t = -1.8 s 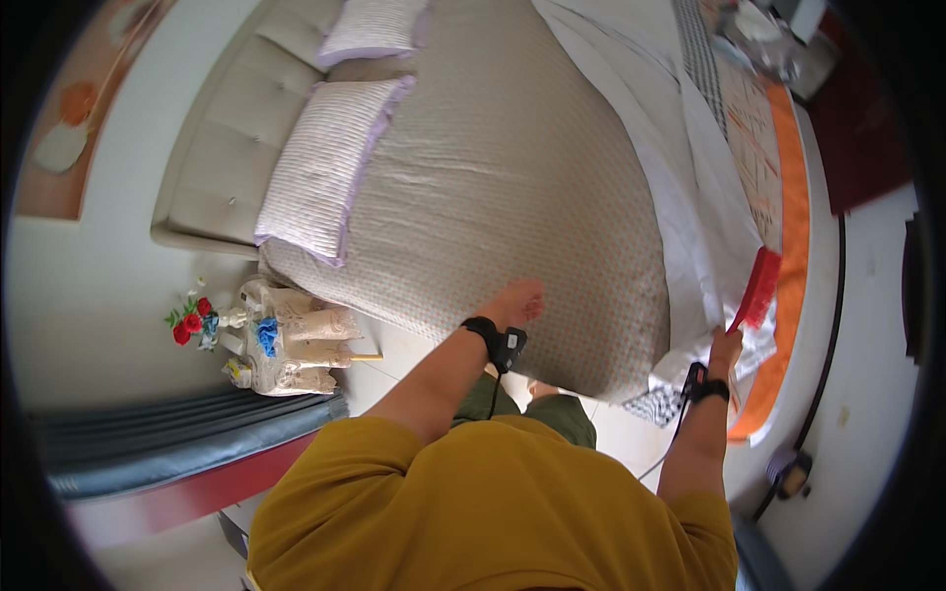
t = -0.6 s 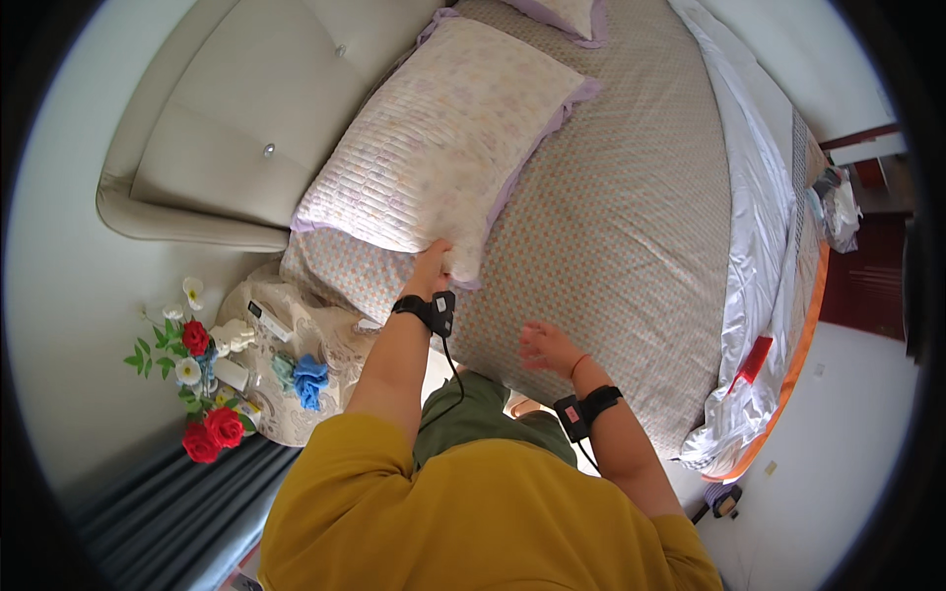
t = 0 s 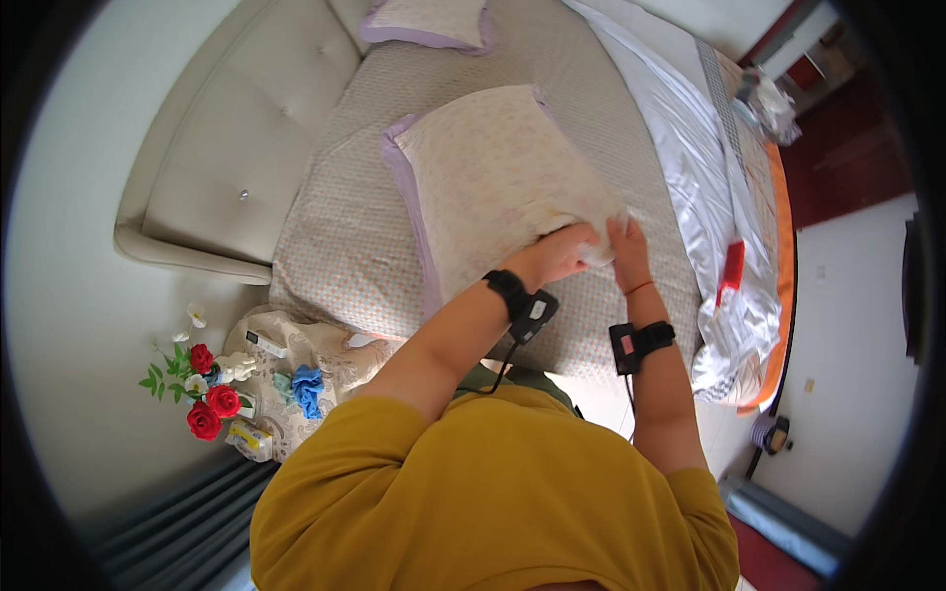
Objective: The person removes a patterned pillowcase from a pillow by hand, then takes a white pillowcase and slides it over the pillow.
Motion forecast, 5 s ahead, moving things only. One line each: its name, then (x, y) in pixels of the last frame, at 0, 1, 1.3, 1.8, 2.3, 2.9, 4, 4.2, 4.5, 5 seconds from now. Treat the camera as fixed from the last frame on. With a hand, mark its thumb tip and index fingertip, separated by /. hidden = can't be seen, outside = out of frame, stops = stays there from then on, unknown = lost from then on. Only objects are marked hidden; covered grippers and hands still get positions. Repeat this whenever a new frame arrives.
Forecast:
patterned pillow with lilac trim: (495, 189) (551, 241) (555, 229) (560, 227) (565, 207) (597, 190) stops
patterned pillowcase with lilac back: (429, 21) (429, 21) (429, 21) (429, 21) (429, 21) (429, 21) (436, 18) (448, 10) outside (482, 40)
left hand: (596, 239)/(601, 227) (491, 201)/(489, 213) (486, 202)/(485, 213) (520, 201)/(512, 206) (568, 194)/(551, 199) (573, 167)/(564, 166) (455, 72)/(461, 79) (468, 56)/(471, 61) (504, 64)/(498, 71) (541, 155)/(535, 165)
right hand: (610, 220)/(606, 212) (559, 325)/(578, 339) (584, 324)/(592, 327) (565, 331)/(569, 332) (578, 320)/(579, 318) (621, 232)/(626, 233) (540, 193)/(557, 197) (540, 192)/(557, 196) (546, 179)/(562, 177) (535, 129)/(521, 143)

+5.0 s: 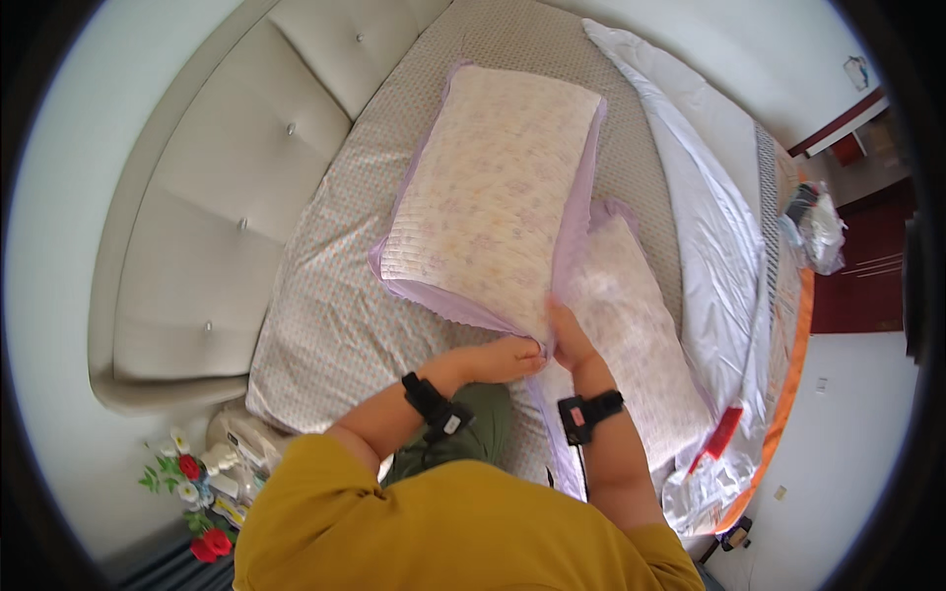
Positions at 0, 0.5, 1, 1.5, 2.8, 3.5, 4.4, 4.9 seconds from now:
patterned pillowcase with lilac back: (495, 192) (520, 434) (454, 473) (343, 338) (528, 482) (559, 476) (545, 464) (521, 428)
white pillow: hidden hidden hidden hidden hidden (507, 401) (525, 393) (493, 422)
left hand: (541, 362)/(532, 365) (533, 492)/(539, 445) (419, 494)/(415, 471) (314, 400)/(300, 386) (416, 378)/(420, 350) (528, 434)/(510, 407) (510, 417)/(502, 394) (424, 388)/(425, 377)
right hand: (549, 294)/(529, 298) (572, 473)/(565, 453) (400, 523)/(393, 499) (406, 422)/(424, 407) (486, 478)/(502, 463) (624, 458)/(647, 444) (629, 449)/(635, 449) (526, 443)/(527, 445)

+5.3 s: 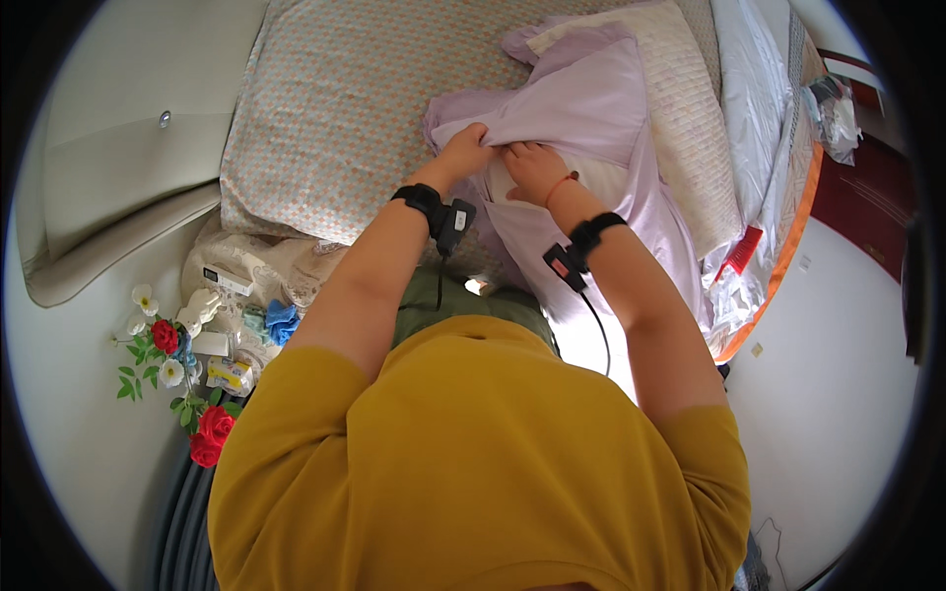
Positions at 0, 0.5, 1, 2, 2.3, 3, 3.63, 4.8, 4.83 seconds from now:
patterned pillowcase with lilac back: (591, 170) (611, 184) (651, 237) (642, 272) (664, 280) (629, 273) (653, 293) (635, 264) (634, 267)
white pillow: (554, 180) (564, 224) (597, 230) (570, 240) (616, 270) (548, 164) (547, 218) (540, 152) (547, 156)
left hand: (496, 150)/(494, 139) (480, 171)/(482, 155) (558, 219)/(563, 188) (591, 137)/(620, 129) (597, 128)/(616, 119) (497, 271)/(497, 250) (608, 193)/(589, 168) (461, 191)/(443, 194) (471, 188)/(453, 193)
right hand: (510, 183)/(504, 158) (532, 233)/(534, 231) (634, 233)/(637, 240) (571, 264)/(574, 271) (633, 326)/(635, 335) (591, 201)/(591, 195) (592, 247)/(604, 242) (533, 256)/(533, 246) (531, 257)/(531, 246)

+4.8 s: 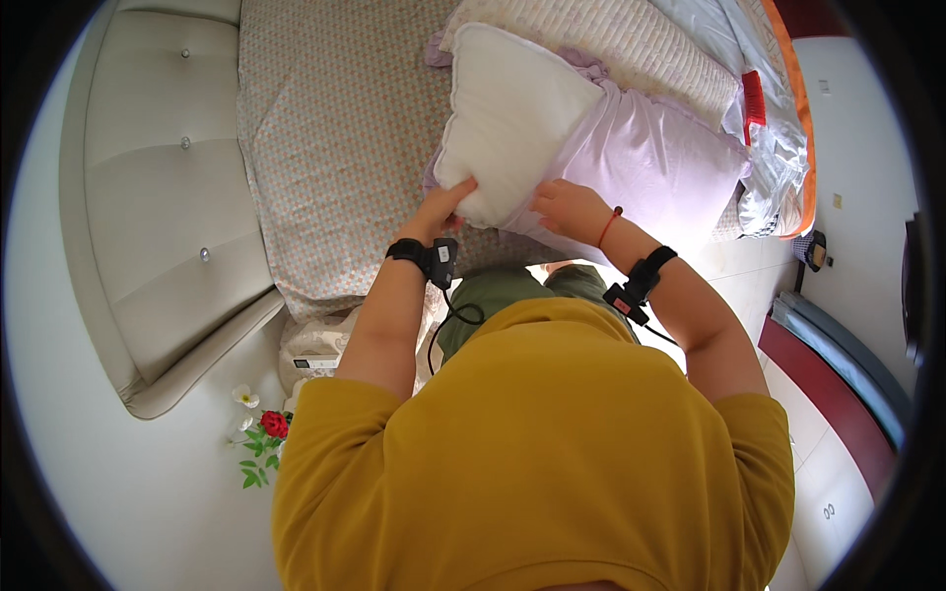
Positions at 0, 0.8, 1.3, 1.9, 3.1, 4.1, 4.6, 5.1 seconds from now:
patterned pillowcase with lilac back: (643, 170) (638, 236) (592, 219) (600, 197) (595, 181) (607, 171) (587, 205) (584, 198)
white pillow: (514, 127) (491, 179) (445, 218) (467, 236) (450, 150) (455, 78) (456, 142) (439, 177)
left hand: (468, 190)/(463, 204) (321, 205)/(339, 216) (363, 213)/(352, 203) (491, 178)/(466, 173) (453, 221)/(444, 226) (449, 68)/(423, 97) (405, 128)/(409, 135) (512, 145)/(484, 130)
right hand: (548, 217)/(542, 207) (595, 245)/(597, 247) (542, 240)/(539, 211) (534, 196)/(537, 177) (544, 178)/(537, 172) (518, 165)/(520, 158) (556, 265)/(564, 264) (528, 201)/(559, 167)

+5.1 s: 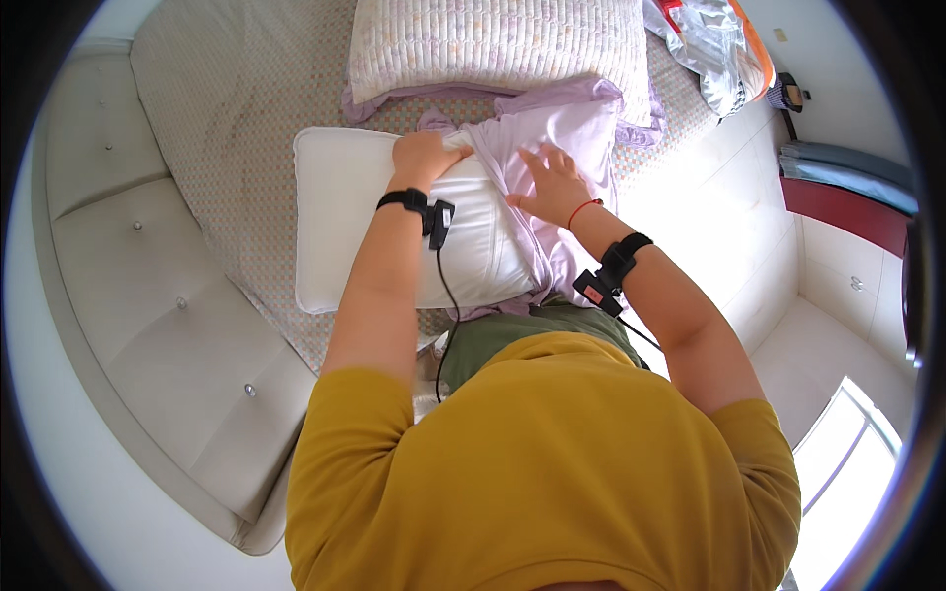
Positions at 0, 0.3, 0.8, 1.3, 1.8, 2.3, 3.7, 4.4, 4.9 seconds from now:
patterned pillowcase with lilac back: (562, 170) (575, 177) (590, 206) (595, 198) (658, 164) (690, 43) (622, 50) stops
white pillow: (421, 219) (407, 240) (445, 242) (434, 172) (442, 165) (442, 165) (393, 201) (445, 138) (519, 107)
left hand: (471, 155)/(439, 153) (493, 203)/(464, 197) (444, 225)/(414, 229) (489, 156)/(473, 130) (619, 152)/(615, 136) outside (453, 231)/(465, 225) (357, 189)/(359, 172) (516, 218)/(523, 223)
right hand: (512, 199)/(524, 152) (492, 178)/(499, 142) (606, 129)/(602, 118) (633, 140)/(621, 123) (739, 138)/(737, 115) (685, 21)/outside (450, 123)/(460, 91) (550, 191)/(549, 183) (584, 63)/(586, 15)

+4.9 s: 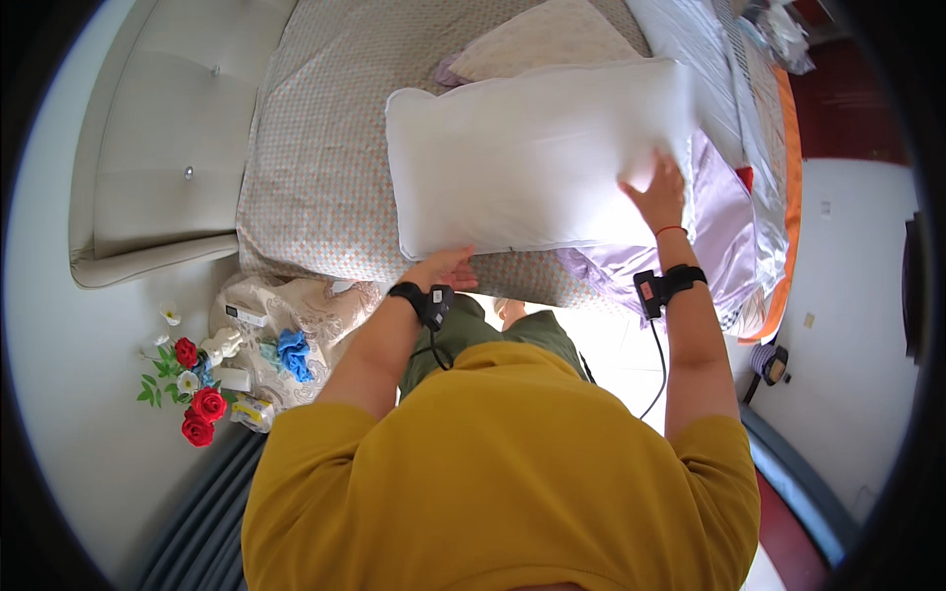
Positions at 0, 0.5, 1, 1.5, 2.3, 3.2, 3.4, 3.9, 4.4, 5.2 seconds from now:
white pillow: (540, 160) (511, 171) (433, 199) (407, 179) (423, 169) (436, 185) (439, 187) (425, 186) (384, 166) (424, 202)
left hand: (469, 243)/(470, 252) (430, 206)/(431, 196) (379, 190)/(397, 205) (404, 219)/(412, 217) (411, 210)/(417, 218) (445, 187)/(436, 162) (420, 209)/(408, 186) (365, 186)/(354, 184) (372, 186)/(361, 168) (371, 213)/(363, 189)
right hand: (622, 181)/(657, 151) (630, 188)/(642, 189) (507, 204)/(512, 207) (409, 214)/(411, 205) (417, 200)/(422, 195) (516, 140)/(516, 142) (516, 150)/(517, 152) (484, 152)/(510, 165) (387, 213)/(376, 198) (466, 223)/(486, 215)

